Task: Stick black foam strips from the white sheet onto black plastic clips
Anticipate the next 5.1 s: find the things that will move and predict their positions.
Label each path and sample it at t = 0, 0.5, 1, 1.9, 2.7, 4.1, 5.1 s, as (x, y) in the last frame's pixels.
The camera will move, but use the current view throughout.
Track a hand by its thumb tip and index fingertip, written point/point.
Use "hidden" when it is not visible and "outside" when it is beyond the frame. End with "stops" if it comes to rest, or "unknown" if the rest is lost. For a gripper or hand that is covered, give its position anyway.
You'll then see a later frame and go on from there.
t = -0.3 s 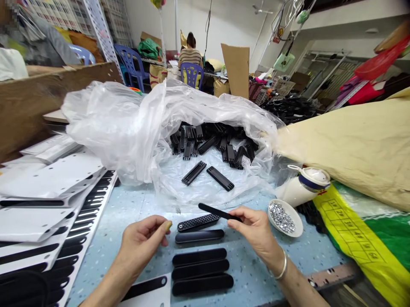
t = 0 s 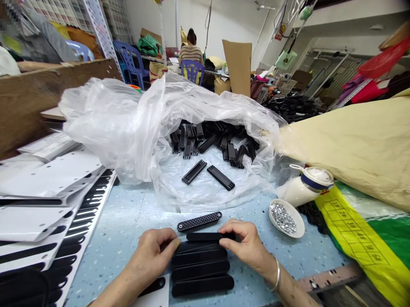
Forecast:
black foam strip: (211, 236) (201, 222) (201, 222) (196, 224) (196, 224) (200, 223) (201, 237)
black plastic clip: (199, 222) (198, 226) (201, 227) (197, 229) (196, 229) (199, 227) (201, 240)
left hand: (179, 237)/(178, 251) (179, 231)/(183, 224) (179, 230)/(183, 226) (178, 231)/(183, 227) (177, 230)/(182, 224) (177, 228)/(182, 226) (192, 252)/(207, 231)
right hand: (222, 239)/(218, 235) (215, 223)/(211, 219) (215, 222)/(212, 219) (211, 225)/(207, 222) (210, 223)/(206, 220) (213, 223)/(208, 217) (209, 235)/(201, 231)

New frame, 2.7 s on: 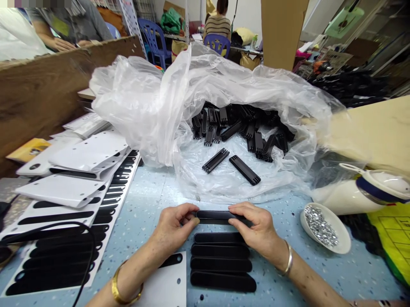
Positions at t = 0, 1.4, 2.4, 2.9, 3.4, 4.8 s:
black foam strip: (216, 215) (220, 214) (221, 228) (223, 230) (221, 227) hidden
black plastic clip: (215, 219) (220, 218) (221, 231) (223, 232) (221, 228) (232, 204)
black plastic clip: (220, 239) (220, 239) (220, 239) (220, 239) (219, 236) (216, 220)
black plastic clip: (220, 251) (220, 251) (220, 251) (220, 251) (219, 250) (215, 232)
black plastic clip: (221, 264) (221, 264) (221, 264) (221, 264) (219, 265) (224, 247)
black plastic clip: (223, 281) (223, 281) (223, 281) (223, 281) (216, 279) (211, 267)
left hand: (197, 218)/(201, 211) (197, 216)/(201, 213) (211, 241)/(228, 224) (212, 253)/(217, 221) (194, 278)/(206, 220) (199, 230)/(193, 214)
right hand: (232, 217)/(228, 213) (235, 217)/(230, 209) (231, 229)/(221, 222) (242, 234)/(234, 223) (231, 288)/(239, 227) (248, 228)/(254, 234)

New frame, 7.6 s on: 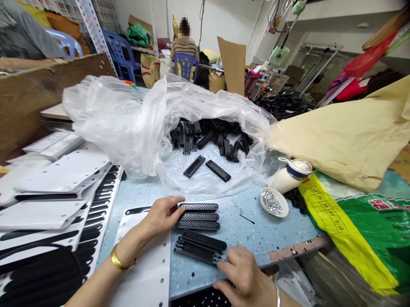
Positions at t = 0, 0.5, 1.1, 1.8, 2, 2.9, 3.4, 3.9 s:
white backing sheet: (142, 260) (142, 260) (142, 260) (142, 260) (142, 260) outside outside outside
black foam strip: (141, 210) (141, 210) (141, 210) (141, 210) (141, 210) outside outside hidden
black plastic clip: (197, 253) (198, 253) (196, 242) (199, 237) stops
left hand: (185, 206)/(188, 202) (184, 211)/(186, 204) (176, 252)/(170, 248) (176, 241)/(175, 226) (183, 227)/(179, 201) outside outside outside
right hand: (220, 269)/(223, 269) (217, 247)/(217, 241) (212, 245)/(213, 245) (225, 223)/(223, 221) (225, 209)/(221, 203) outside unknown

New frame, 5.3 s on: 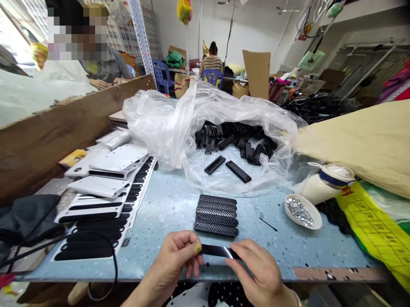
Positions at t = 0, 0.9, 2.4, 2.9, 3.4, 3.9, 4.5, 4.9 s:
black foam strip: (218, 252) (229, 239) (213, 235) (212, 235) (211, 235) (212, 234) stops
black plastic clip: (216, 229) (212, 238) (214, 242) stops
left hand: (204, 243)/(200, 253) (193, 237)/(195, 234) (192, 239)/(196, 234) (192, 239)/(196, 233) (193, 240)/(197, 235) (193, 238)/(197, 232) (188, 244)/(203, 236) (188, 243)/(202, 234)
right hand: (232, 259)/(225, 248) (238, 242)/(235, 240) (227, 240)/(224, 236) (226, 240)/(222, 236) stops

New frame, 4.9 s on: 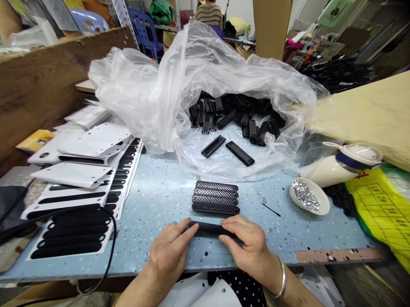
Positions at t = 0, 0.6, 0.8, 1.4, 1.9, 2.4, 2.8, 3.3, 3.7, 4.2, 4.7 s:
black foam strip: (213, 228) (211, 228) (210, 228) (211, 227) (211, 227) (211, 227) (214, 226) (216, 226) (223, 225) (219, 226) (219, 228)
black plastic clip: (213, 231) (211, 232) (210, 232) (210, 232) (210, 231) (211, 231) (213, 231) (216, 229) (222, 227) (219, 228) (218, 229)
left hand: (183, 236)/(199, 227) (190, 230)/(195, 222) (189, 231)/(193, 223) (189, 234)/(195, 232) (190, 233)/(194, 230) (191, 233)/(195, 230) (191, 233)/(195, 229) (197, 236)/(201, 224) (226, 235)/(232, 229) (228, 232)/(239, 230) (227, 232)/(240, 229)
right hand: (225, 233)/(219, 230) (225, 234)/(220, 230) (226, 234)/(220, 231) (225, 230)/(221, 227) (225, 232)/(222, 224) (228, 232)/(222, 223) (234, 234)/(232, 220) (244, 220)/(237, 227) (236, 236)/(232, 222) (237, 234)/(232, 222) (239, 234)/(233, 232)

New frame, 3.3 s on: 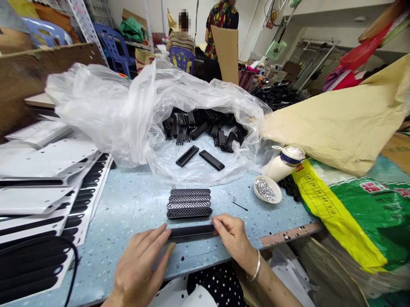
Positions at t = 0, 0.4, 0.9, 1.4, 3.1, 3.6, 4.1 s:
white backing sheet: (183, 294) (183, 294) (183, 294) (183, 294) (293, 283) hidden hidden
left hand: (171, 242)/(175, 230) (199, 235)/(205, 229) (201, 232)/(211, 228) (201, 233)/(211, 228) unknown
right hand: (216, 220)/(210, 227) (210, 237)/(206, 224) (211, 234)/(206, 223) (212, 233)/(206, 232) (314, 282)/(318, 276) unknown

